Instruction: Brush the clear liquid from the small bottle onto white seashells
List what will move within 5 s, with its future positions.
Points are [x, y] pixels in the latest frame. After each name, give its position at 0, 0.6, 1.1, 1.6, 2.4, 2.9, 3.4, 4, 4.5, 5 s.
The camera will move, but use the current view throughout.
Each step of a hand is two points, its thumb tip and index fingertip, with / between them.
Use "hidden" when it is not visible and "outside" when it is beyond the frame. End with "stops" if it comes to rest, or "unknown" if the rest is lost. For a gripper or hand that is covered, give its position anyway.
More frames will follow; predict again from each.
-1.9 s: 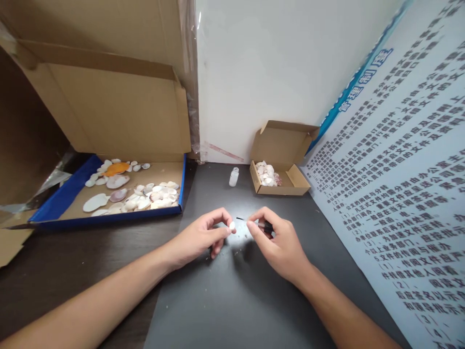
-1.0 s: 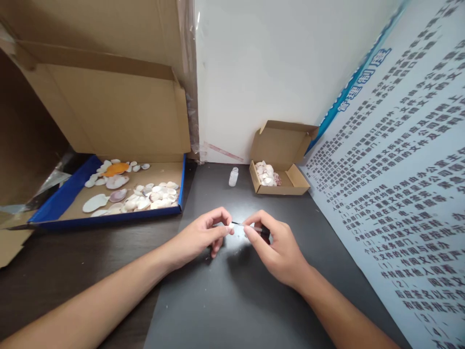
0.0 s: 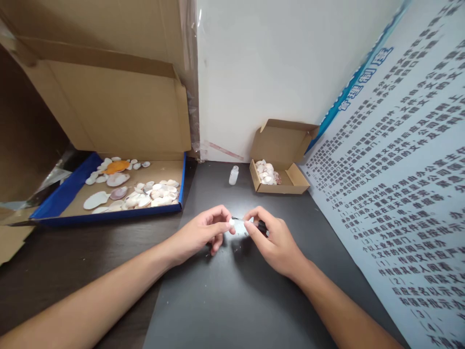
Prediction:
black bottle-cap brush: [254, 224] [251, 224] [250, 217] [255, 216] [252, 216] [253, 218] [251, 214] [252, 210] [250, 212] [249, 213]
right hand: [247, 225]/[245, 228] [241, 224]/[238, 226] [242, 218]/[247, 221] [245, 214]/[252, 223] [245, 212]/[256, 224] [244, 214]/[257, 227] [242, 214]/[253, 223] [243, 210]/[250, 219] [242, 212]/[249, 222] [241, 213]/[248, 221]

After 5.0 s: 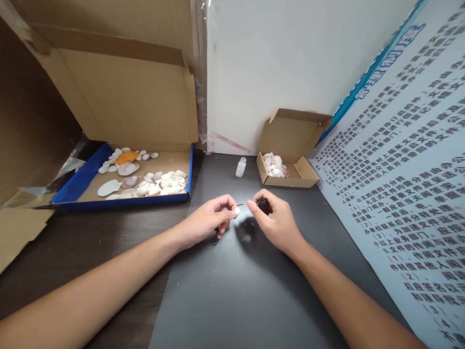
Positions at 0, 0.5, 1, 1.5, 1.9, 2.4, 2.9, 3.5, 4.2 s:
black bottle-cap brush: [257, 204] [260, 206] [257, 210] [257, 212] [257, 208] [256, 208] [257, 209] [264, 211] [257, 209]
right hand: [248, 203]/[255, 212] [251, 205]/[265, 214] [248, 208]/[259, 217] [248, 208]/[258, 218] [248, 207]/[258, 216] [248, 207]/[257, 215] [248, 208]/[257, 215] [253, 208]/[263, 217] [247, 208]/[256, 213]

